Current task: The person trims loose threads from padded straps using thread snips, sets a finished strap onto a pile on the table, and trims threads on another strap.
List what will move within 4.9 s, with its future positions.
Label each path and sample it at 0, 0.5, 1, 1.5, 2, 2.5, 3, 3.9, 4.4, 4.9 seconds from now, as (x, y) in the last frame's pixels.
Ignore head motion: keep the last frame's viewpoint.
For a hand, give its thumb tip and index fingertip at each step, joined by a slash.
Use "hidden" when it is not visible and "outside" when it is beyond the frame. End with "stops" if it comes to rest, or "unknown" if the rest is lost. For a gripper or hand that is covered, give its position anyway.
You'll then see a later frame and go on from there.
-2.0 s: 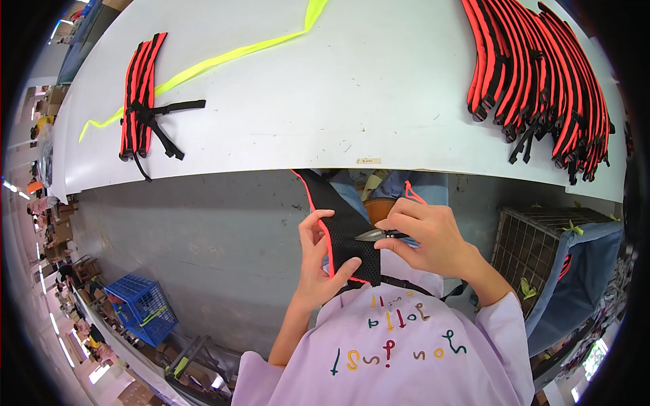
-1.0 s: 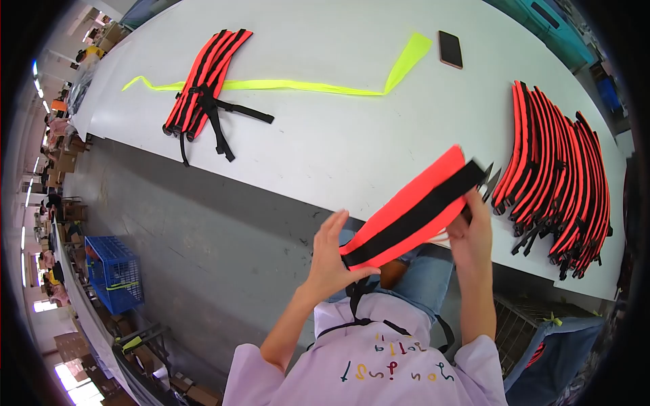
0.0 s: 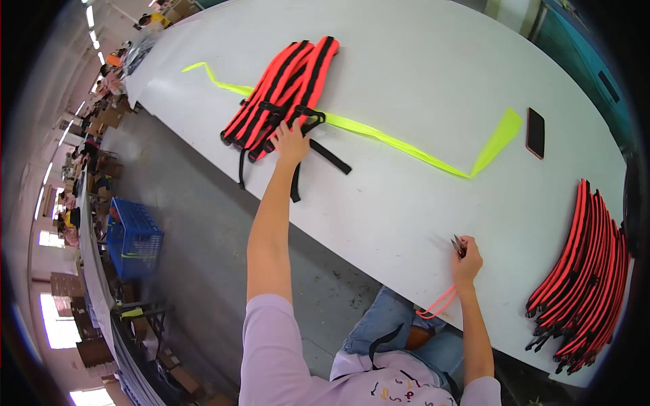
red and black padded strap: (572, 249) (572, 249) (572, 249) (572, 249) (572, 249) (572, 249) (569, 277) (451, 351) (446, 364) (443, 372)
metal thread snips with red cord: (459, 247) (461, 244) (484, 293) (522, 348) (554, 345) hidden hidden (491, 369) (487, 368) (478, 372)
left hand: (307, 133)/(293, 115) (361, 185)/(361, 172) outside outside outside (473, 376)/(473, 374) (466, 358)/(466, 352) (413, 377)/(418, 367) (403, 378)/(406, 369) (462, 364)/(460, 360)
right hand: (459, 244)/(462, 239) (460, 244)/(464, 240) (481, 290)/(485, 289) (521, 344)/(523, 344) (557, 336)/(553, 339) (553, 287)/(568, 292) (554, 311)/(544, 317) (487, 366)/(490, 354) (483, 364)/(475, 365) (470, 369)/(473, 363)

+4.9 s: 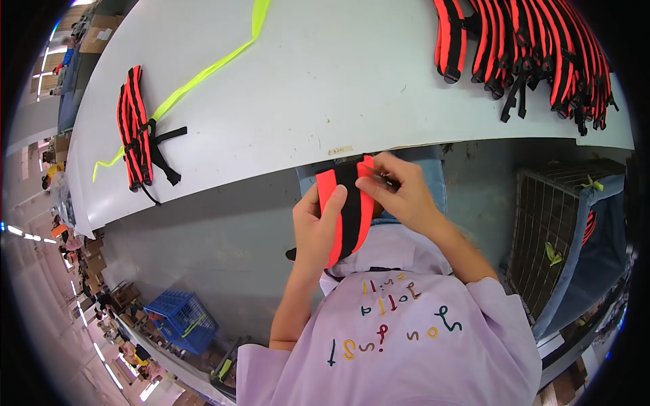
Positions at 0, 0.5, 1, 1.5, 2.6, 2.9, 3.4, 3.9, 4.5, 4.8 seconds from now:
metal thread snips with red cord: (387, 181) (378, 211) (369, 211) (369, 208) (369, 207) (384, 203) (372, 209) (395, 173) (365, 153) (375, 185)
left hand: (338, 186)/(343, 184) (323, 188)/(333, 188) (327, 186)/(338, 184) (329, 184)/(340, 182) (332, 182)/(342, 181) (336, 182)/(345, 181) (337, 183)/(347, 182) (348, 179)/(349, 188) (347, 224)/(340, 214) (342, 228)/(336, 215)
right hand: (360, 184)/(368, 175) (376, 220)/(384, 204) (369, 219)/(378, 203) (370, 214)/(379, 203) (371, 214)/(379, 203) (378, 210)/(390, 198) (374, 215)/(383, 207) (372, 176)/(389, 185) (348, 167)/(356, 185) (350, 186)/(362, 197)

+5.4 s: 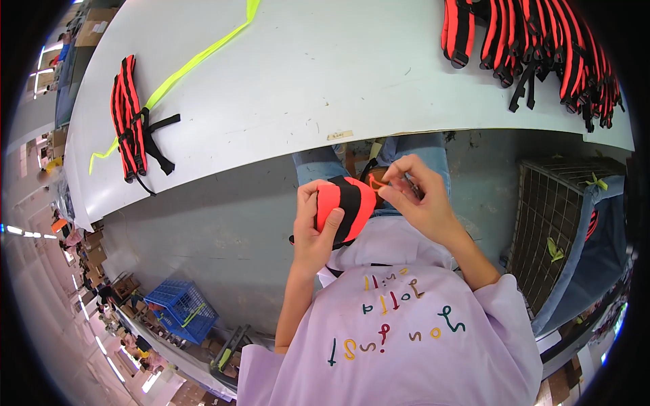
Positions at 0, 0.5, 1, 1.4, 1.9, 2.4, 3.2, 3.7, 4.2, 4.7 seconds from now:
red and black padded strap: (347, 205) (346, 205) (348, 202) (346, 201) (345, 197) (347, 197) (349, 199) (357, 172) (347, 214) (344, 205)
metal thread snips with red cord: (409, 185) (379, 197) (390, 196) (384, 200) (383, 196) (380, 193) (383, 195) (393, 161) (377, 177) (373, 202)
left hand: (341, 208)/(338, 193) (342, 207)/(339, 191) (342, 205)/(338, 190) (342, 205)/(337, 192) (342, 202)/(336, 188) (342, 203)/(336, 189) (343, 204)/(340, 189) (345, 218)/(342, 202) (345, 230)/(338, 215) (354, 225)/(345, 216)
right hand: (378, 193)/(390, 183) (374, 208)/(383, 192) (382, 204)/(394, 188) (377, 211)/(391, 192) (375, 203)/(387, 193) (377, 204)/(386, 185) (381, 200)/(390, 189) (369, 165)/(373, 149) (350, 183)/(355, 184) (372, 207)/(376, 195)

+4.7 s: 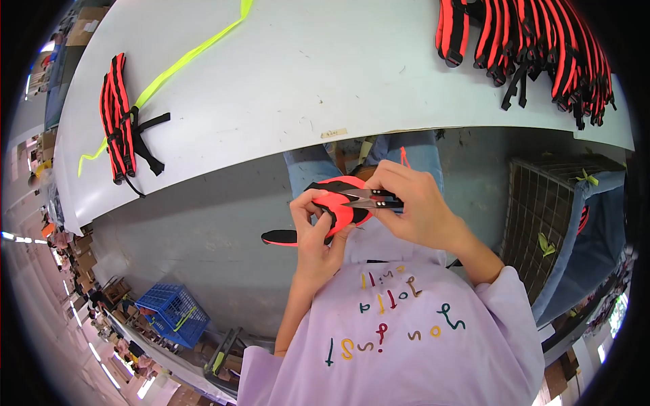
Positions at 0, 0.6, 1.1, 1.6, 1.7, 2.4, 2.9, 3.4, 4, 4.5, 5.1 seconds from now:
red and black padded strap: (340, 203) (349, 204) (350, 203) (349, 203) (348, 204) (349, 201) (343, 214) (345, 213) (343, 213) (343, 205) (338, 221)
metal thread snips with red cord: (372, 199) (388, 196) (381, 200) (385, 194) (382, 200) (386, 193) (349, 181) (383, 201) (382, 199) (380, 199) (361, 190)
left hand: (351, 223)/(342, 213) (350, 221)/(343, 204) (350, 223)/(346, 206) (347, 223)/(343, 210) (347, 223)/(343, 209) (350, 222)/(343, 205) (351, 232)/(341, 216) (345, 223)/(341, 206) (343, 222)/(340, 205) (345, 223)/(342, 205) (336, 237)/(329, 227)
right hand: (370, 204)/(374, 192) (381, 209)/(390, 189) (377, 213)/(385, 192) (380, 205)/(388, 192) (379, 207)/(387, 194) (364, 196)/(362, 179) (338, 180)/(341, 190) (375, 209)/(382, 193) (374, 207)/(382, 196) (360, 199)/(363, 182) (341, 192)/(342, 198)

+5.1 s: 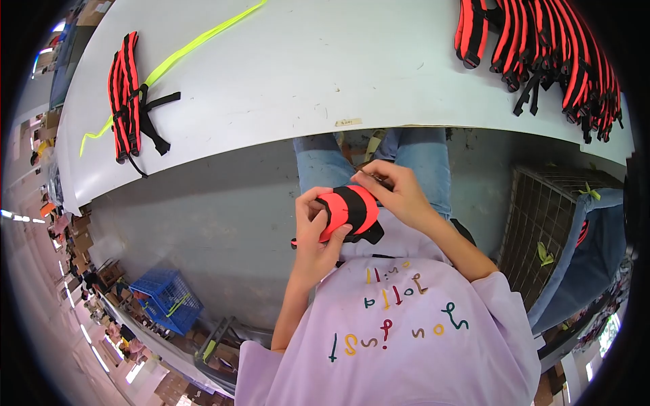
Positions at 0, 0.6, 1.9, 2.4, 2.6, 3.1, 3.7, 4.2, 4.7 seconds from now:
red and black padded strap: (351, 208) (351, 196) (349, 192) (345, 188) (339, 200) (339, 200) (346, 198) (344, 196) (340, 198)
metal thread snips with red cord: (376, 179) (390, 191) (384, 190) (376, 162) (353, 166) (385, 194) (380, 193) (387, 187) (379, 163)
left hand: (348, 225)/(341, 214) (352, 207)/(341, 198) (348, 203)/(341, 187) (347, 230)/(341, 214) (346, 228)/(337, 214) (337, 215)/(330, 200) (349, 214)/(341, 199) (347, 211)/(339, 194) (346, 211)/(335, 191)
right hand: (357, 179)/(356, 185) (369, 194)/(374, 185) (379, 195)/(387, 180) (356, 168)/(355, 152) (341, 170)/(337, 176) (379, 200)/(388, 187) (380, 201)/(387, 188) (384, 194)/(389, 185) (357, 184)/(356, 169)

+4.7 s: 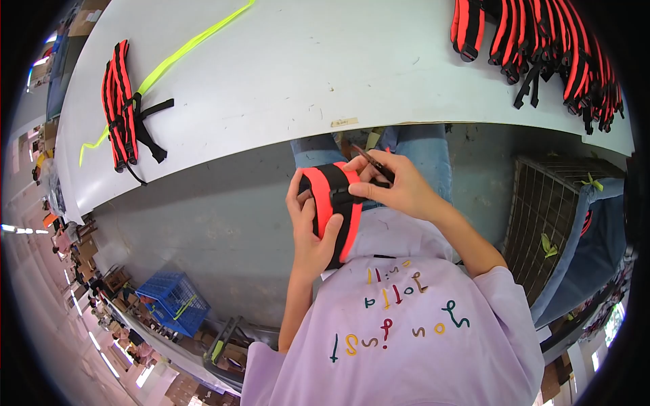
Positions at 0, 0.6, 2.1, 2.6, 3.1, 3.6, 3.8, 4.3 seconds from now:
metal thread snips with red cord: (376, 165) (386, 152) (381, 195) (381, 194) (393, 179) (363, 188) (360, 180) (382, 170)
left hand: (344, 215)/(332, 195) (335, 212)/(324, 206) unknown
right hand: (354, 188)/(352, 172) (367, 164)/(377, 148) (376, 206)/(388, 187) (376, 205)/(388, 185) (382, 188)/(390, 178) (369, 191)/(370, 178) (361, 189)/(364, 178) (377, 182)/(386, 165)

